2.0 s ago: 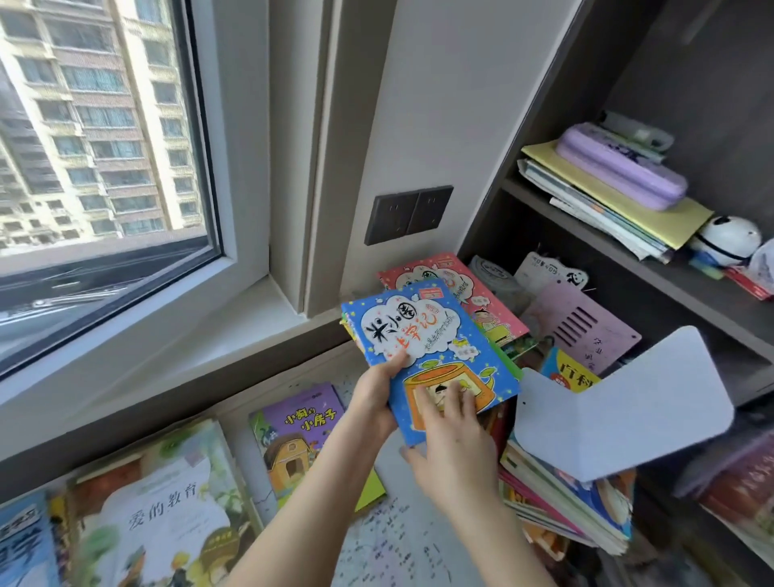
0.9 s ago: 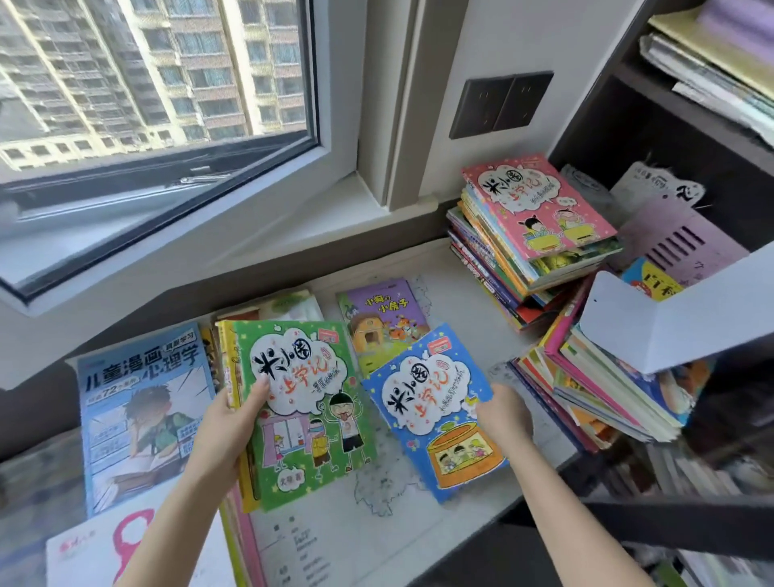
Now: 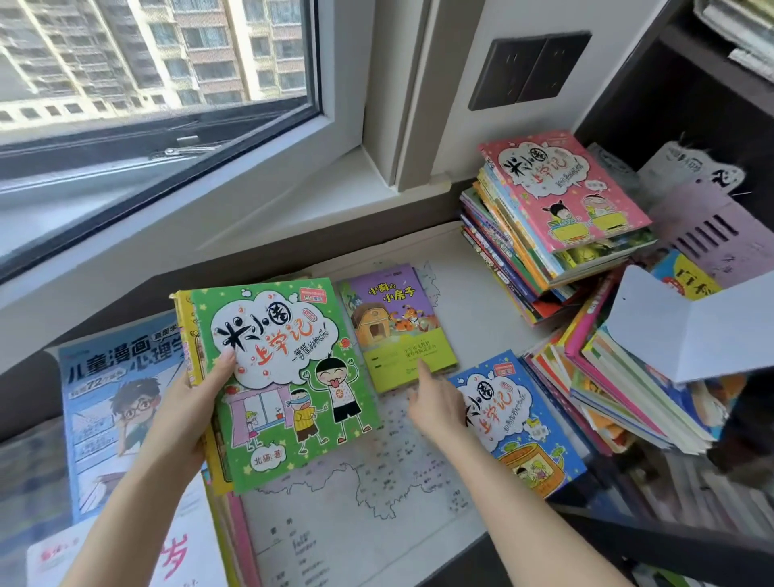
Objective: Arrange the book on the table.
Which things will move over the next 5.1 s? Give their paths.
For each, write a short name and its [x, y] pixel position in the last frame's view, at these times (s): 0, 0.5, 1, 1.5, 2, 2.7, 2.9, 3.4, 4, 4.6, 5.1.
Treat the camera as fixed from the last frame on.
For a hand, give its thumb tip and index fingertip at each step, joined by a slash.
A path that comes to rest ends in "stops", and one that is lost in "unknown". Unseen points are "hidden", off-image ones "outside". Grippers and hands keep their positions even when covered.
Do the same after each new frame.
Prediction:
green Mi Xiaoquan cartoon book: [282, 379] [283, 378] [365, 390] [466, 426] [514, 434] [511, 442] [511, 442] [511, 442] [511, 442] [511, 442] hidden
yellow Butt Detective book: [196, 375] [191, 374] [277, 399] [267, 397] [366, 483] [425, 484] stops
pink Mi Xiaoquan cartoon book: [562, 190] [562, 190] [562, 190] [562, 190] [562, 190] [562, 190] [561, 188] [510, 237] [491, 429] [503, 429] [503, 429]
blue Robinson Crusoe book: hidden hidden hidden hidden hidden hidden hidden [583, 203] [583, 203] [582, 196] [527, 222]
left hand: [237, 350]/[244, 349] [233, 352]/[240, 357] [257, 355]/[284, 376] [227, 371]/[241, 374] [338, 465]/[348, 471] [381, 474]/[369, 506] [408, 382]/[394, 420] [453, 244]/[459, 279] [493, 428]/[495, 419] [475, 330]/[473, 350] [494, 234]/[500, 242]
right hand: [411, 390]/[422, 354] [393, 374]/[400, 346] [405, 395]/[409, 375] [499, 396]/[512, 352] [461, 431]/[459, 384] [499, 337]/[502, 320] [541, 257]/[583, 228] [488, 280]/[496, 276] [533, 356]/[529, 340] [535, 275]/[568, 223] [466, 314]/[490, 275]

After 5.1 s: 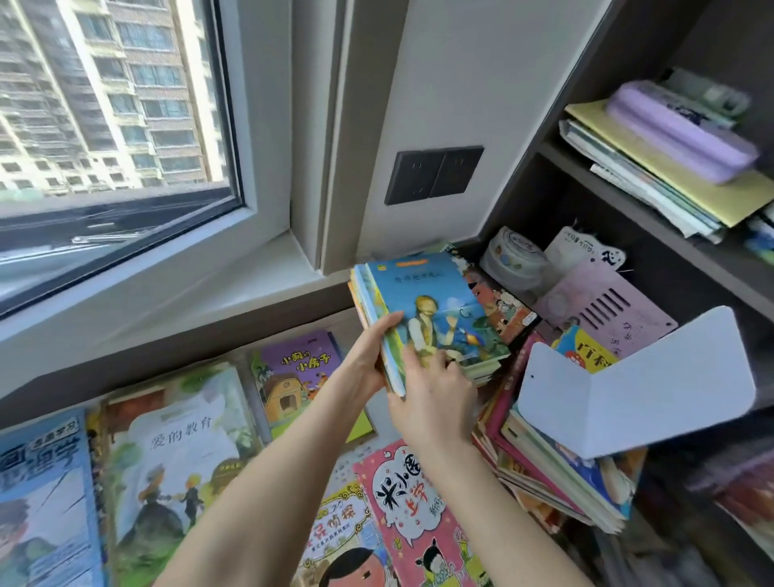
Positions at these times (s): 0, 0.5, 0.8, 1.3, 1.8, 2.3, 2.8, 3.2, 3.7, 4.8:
blue Robinson Crusoe book: [433, 312] [288, 413] [157, 568] [279, 536] [282, 418] [282, 418] [282, 418] hidden hidden hidden
Seven-Colour Flower ladybug book: hidden [182, 441] outside outside outside [190, 540] [326, 385] [290, 403] [290, 403] hidden
orange and white Grimm's Fairy Tales book: hidden hidden hidden hidden hidden outside [166, 538] [158, 549] [277, 548] [282, 398]
yellow Magic Brush Ma Liang book: hidden hidden hidden hidden hidden outside outside outside outside [138, 533]
left hand: [410, 318]/[418, 325] [238, 412]/[261, 415] outside outside outside outside/[76, 560] [65, 568]/[104, 546] outside/[87, 559] outside [81, 552]/[133, 510]
right hand: [385, 401]/[408, 358] [343, 426]/[344, 417] [257, 523]/[256, 507] [332, 537]/[335, 509] [293, 404]/[327, 388] [240, 514]/[240, 479] [351, 379]/[347, 373] [196, 456]/[224, 434] [303, 523]/[298, 508] [242, 396]/[257, 400]

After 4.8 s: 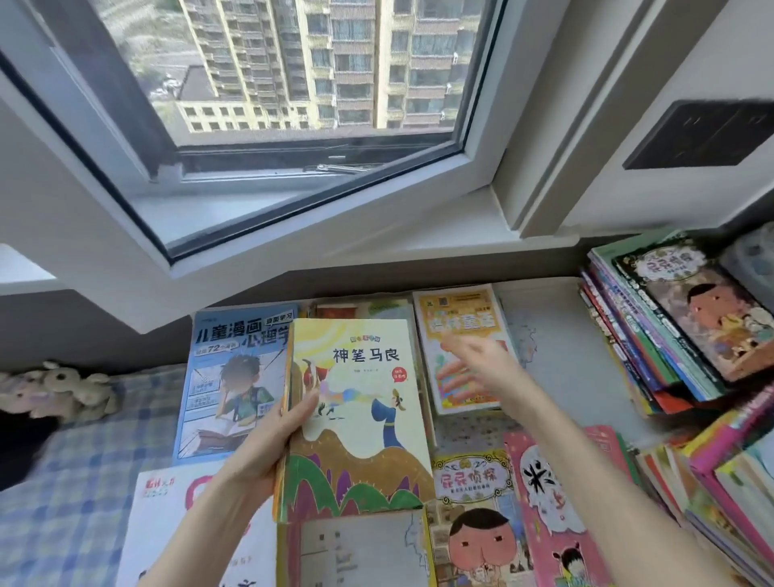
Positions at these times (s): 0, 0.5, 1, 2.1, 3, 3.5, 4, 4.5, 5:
yellow Magic Brush Ma Liang book: [357, 415] [482, 356] [483, 333] hidden hidden hidden hidden hidden hidden
green Pinocchio book: hidden [364, 405] [390, 402] [483, 367] hidden hidden hidden hidden hidden
pale green booklet with red seal: hidden hidden hidden [534, 264] [506, 315] hidden hidden hidden hidden
fable book with fox cover: hidden hidden hidden [377, 399] [444, 366] [493, 337] [485, 338] stops
orange Butt Detective book: hidden hidden [319, 395] [313, 399] [385, 350] [414, 342] [552, 438] [483, 576] [485, 575]
left hand: [329, 412]/[339, 395] [335, 390]/[342, 391] [345, 364]/[363, 374] [348, 367]/[358, 375] [390, 335]/[401, 349] [366, 321]/[378, 354] [479, 407]/[499, 427] [433, 504]/[393, 548] [524, 390]/[517, 413]
right hand: [435, 333]/[438, 342] [508, 344]/[503, 333] [424, 376]/[425, 370] [539, 319]/[549, 296] [466, 363]/[472, 344] [518, 324]/[522, 311] [538, 421]/[537, 401] [524, 493]/[525, 477] [628, 355]/[706, 316]

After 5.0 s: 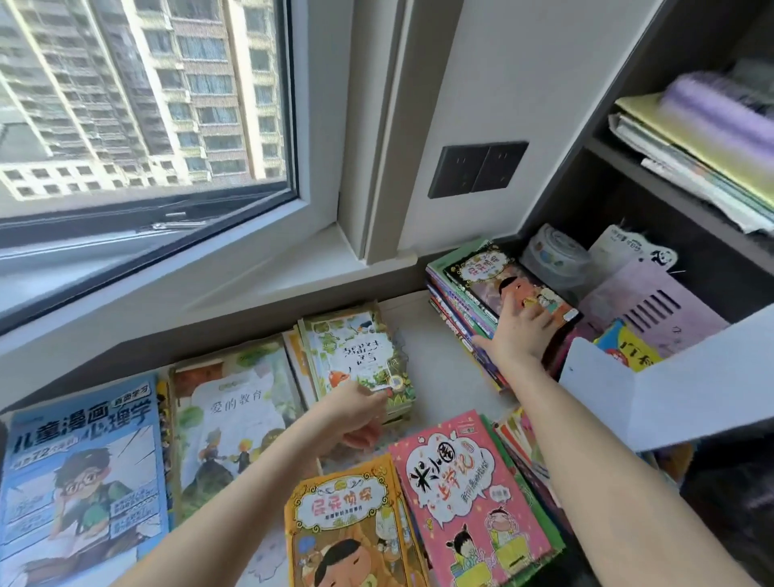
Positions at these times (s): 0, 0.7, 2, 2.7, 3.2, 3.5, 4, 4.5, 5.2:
black Butt Detective book: [508, 288] [506, 293] [346, 425] [360, 563] [362, 576] [390, 581] [328, 583] stops
green children's psychology comic book: [445, 264] [444, 262] [247, 452] [26, 538] outside outside outside outside outside
left hand: [387, 392]/[386, 415] [467, 295]/[463, 311] [271, 413]/[284, 418] outside/[8, 503] [44, 529]/[63, 523] [82, 527]/[98, 528] [136, 555]/[155, 555] outside outside
right hand: [470, 341]/[514, 297] [513, 251]/[528, 281] [363, 400]/[370, 389] [373, 534]/[409, 489] [299, 583]/[314, 497] outside/[340, 560] [246, 564]/[273, 540] [213, 537]/[209, 562] [145, 456]/[157, 445]

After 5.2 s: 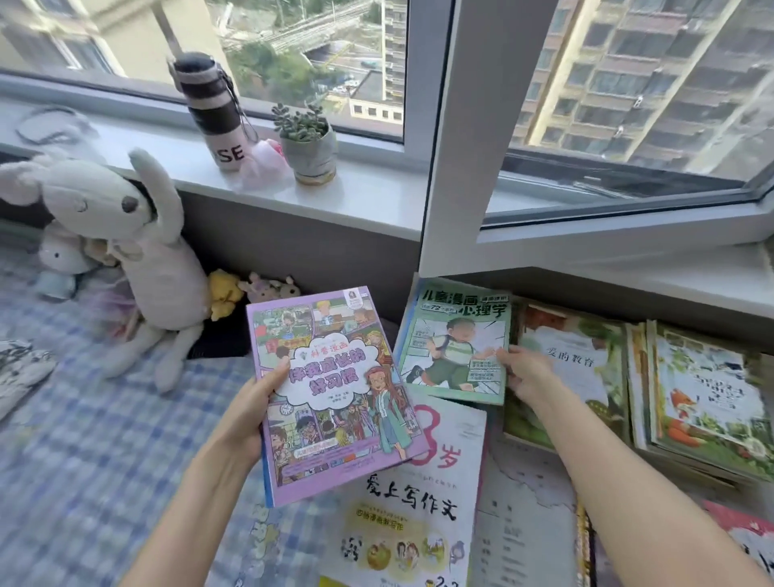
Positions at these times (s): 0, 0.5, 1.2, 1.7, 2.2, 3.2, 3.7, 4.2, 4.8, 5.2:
green children's psychology comic book: [456, 339] [453, 312] [453, 312] [453, 312] [453, 312] hidden hidden hidden hidden hidden
purple good-habits comic book: [335, 390] [395, 397] [459, 417] [470, 429] [473, 356] [426, 331] stops
blue Butt Detective police book: hidden hidden [363, 423] [368, 428] [346, 421] [600, 525] outside outside outside hidden
green Butt Detective book: hidden hidden hidden [370, 330] [303, 336] [473, 444] [504, 432] [634, 565] [600, 547] [600, 547]
left hand: [294, 365]/[310, 365] [338, 344]/[370, 358] [382, 379]/[399, 383] [392, 393]/[394, 383] [305, 373]/[317, 381] [502, 407]/[509, 425] [513, 389]/[521, 410] [650, 520]/[667, 551] [742, 444]/[719, 457] outside
right hand: [495, 357]/[496, 353] [436, 395]/[445, 395] [527, 389]/[509, 391] [514, 415]/[501, 413] [514, 355]/[511, 364] [645, 537]/[630, 536] outside outside outside outside

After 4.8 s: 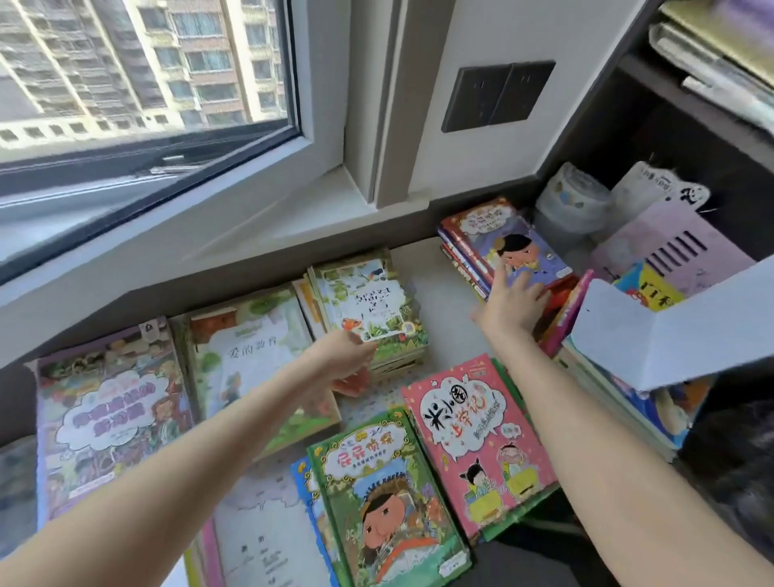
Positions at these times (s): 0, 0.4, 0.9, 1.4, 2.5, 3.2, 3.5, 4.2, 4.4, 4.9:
red-bordered Butt Detective book: [505, 246] [507, 240] [484, 255] [446, 294] [201, 515] [374, 519] outside hidden hidden hidden
navy Butt Detective book: hidden hidden hidden [388, 282] [5, 571] [44, 554] [128, 579] [386, 494] [414, 507] [376, 575]
red Long March story book: hidden hidden [525, 313] [450, 367] outside outside outside [233, 558] [203, 537] [257, 543]
bunch of dark-covered books: hidden hidden hidden hidden hidden hidden hidden [110, 561] [53, 568] [118, 550]
left hand: [374, 345]/[371, 364] [430, 310]/[426, 320] [478, 255]/[480, 273] [426, 302]/[422, 308] [76, 550]/[113, 510] [49, 540]/[53, 567] [93, 560]/[149, 553] [165, 533]/[179, 510] [108, 527]/[139, 516] [164, 524]/[188, 501]
right hand: [468, 311]/[505, 262] [509, 287]/[500, 248] [465, 311]/[473, 274] [474, 288]/[516, 273] [258, 464]/[266, 478] [376, 455]/[397, 433] [176, 541]/[272, 415] [417, 479]/[419, 453] [439, 495]/[441, 460] [281, 497]/[289, 475]

